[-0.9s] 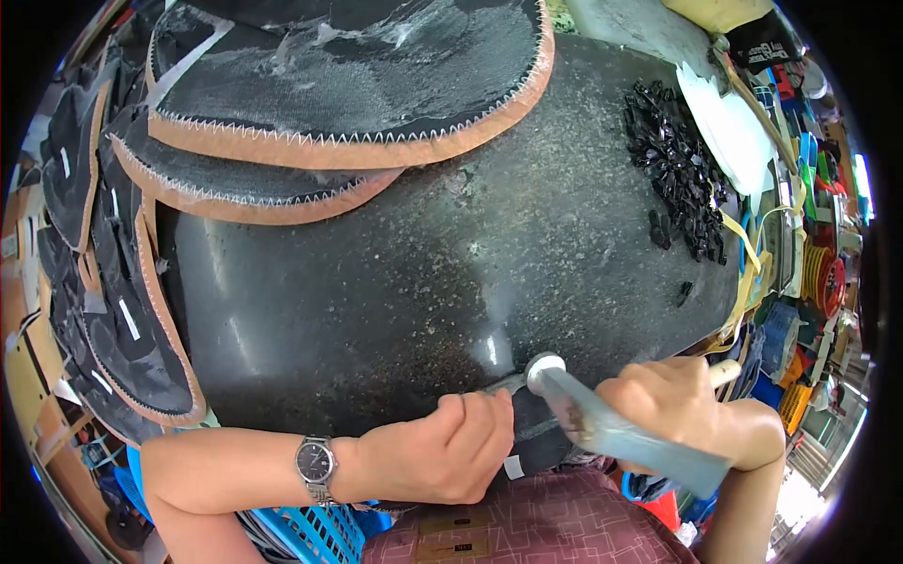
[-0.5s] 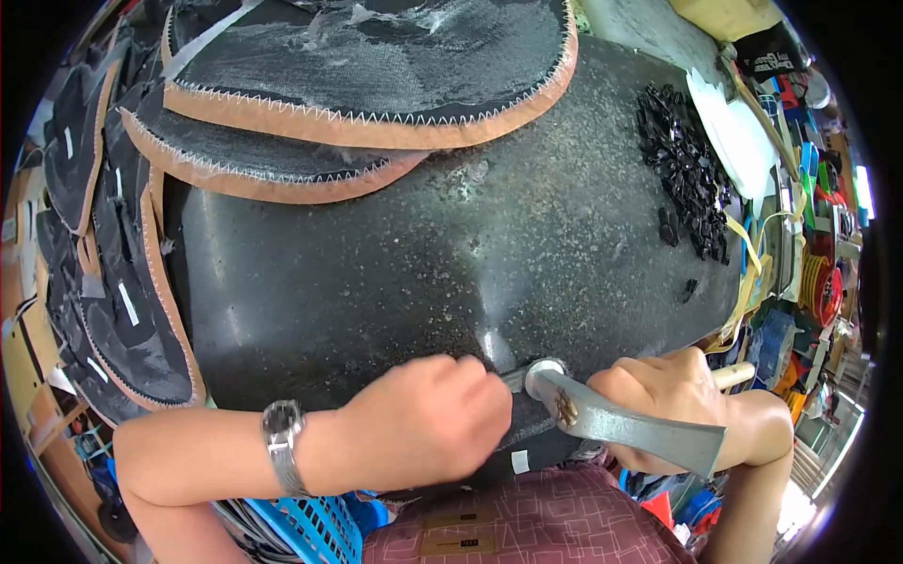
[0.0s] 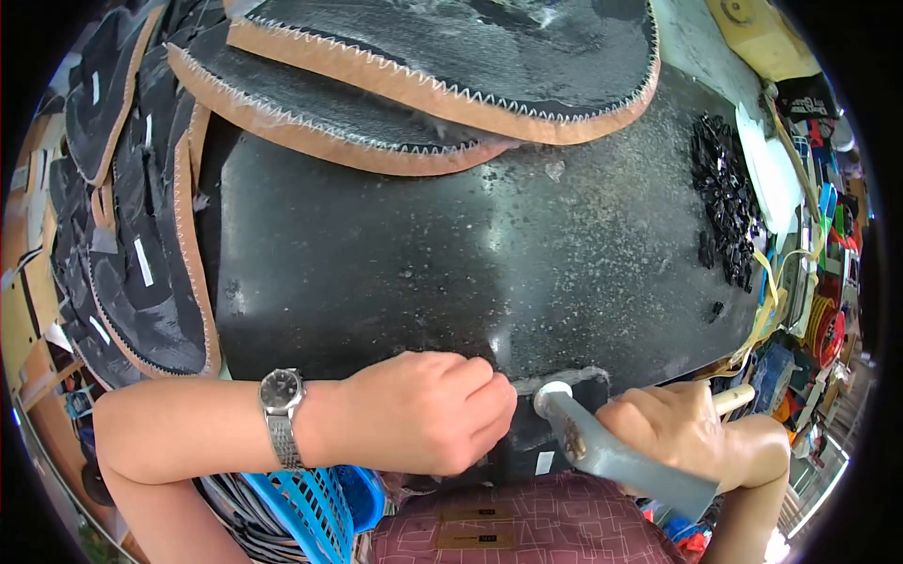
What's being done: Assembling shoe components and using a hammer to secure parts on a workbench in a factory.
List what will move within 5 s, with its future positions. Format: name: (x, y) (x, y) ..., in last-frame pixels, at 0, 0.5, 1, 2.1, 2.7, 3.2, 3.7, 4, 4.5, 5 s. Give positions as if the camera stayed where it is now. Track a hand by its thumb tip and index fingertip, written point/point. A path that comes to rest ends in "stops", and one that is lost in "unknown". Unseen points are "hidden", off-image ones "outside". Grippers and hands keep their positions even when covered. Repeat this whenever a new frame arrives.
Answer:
metal hammer with wooden handle: (607, 448) (599, 437) (654, 389) (643, 391) (651, 380) (655, 366) (657, 349) (713, 326) outside outside
black shoe upper with tan trim: (525, 430) (517, 438) (563, 395) (580, 405) (590, 405) (566, 399) (582, 389) (593, 399) (397, 7) (398, 37)
black shoe upper with tan trim: (150, 247) (150, 247) (150, 247) (150, 247) (150, 247) (150, 247) (150, 247) (150, 247) (164, 226) (376, 464)
left hand: (472, 424)/(494, 397) (491, 404)/(488, 394) (551, 353)/(556, 341) (553, 380)/(546, 346) (554, 372)/(556, 354) (555, 361)/(550, 350) (560, 401)/(547, 374) (579, 396)/(574, 342) (183, 47)/outside unknown
right hand: (612, 451)/(616, 430) (605, 443)/(607, 416) (637, 391)/(640, 370) (658, 382)/(658, 358) (644, 385)/(647, 353) (657, 377)/(642, 337) (632, 375)/(633, 339) (676, 337)/(687, 328) outside outside

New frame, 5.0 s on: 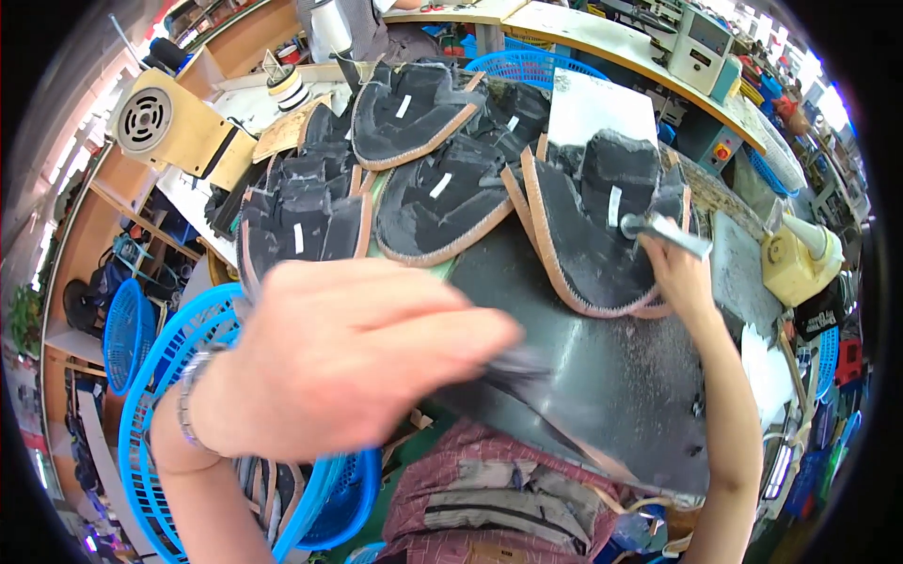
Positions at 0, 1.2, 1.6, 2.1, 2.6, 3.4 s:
metal hammer with wooden handle: (666, 234) (638, 477) (631, 475) (639, 473) (630, 481) (636, 475)
black shoe upper with tan trim: (519, 395) (542, 523) (545, 514) (566, 523) (570, 518) (581, 511)
left hand: (451, 338)/(494, 313) (564, 455)/(578, 440) (562, 450)/(584, 434) (571, 460)/(579, 445) stops
right hand: (645, 240)/(651, 235) (629, 481)/(642, 464) (627, 479)/(637, 458) (634, 476)/(638, 453) (628, 483)/(631, 458) (638, 472)/(638, 455)

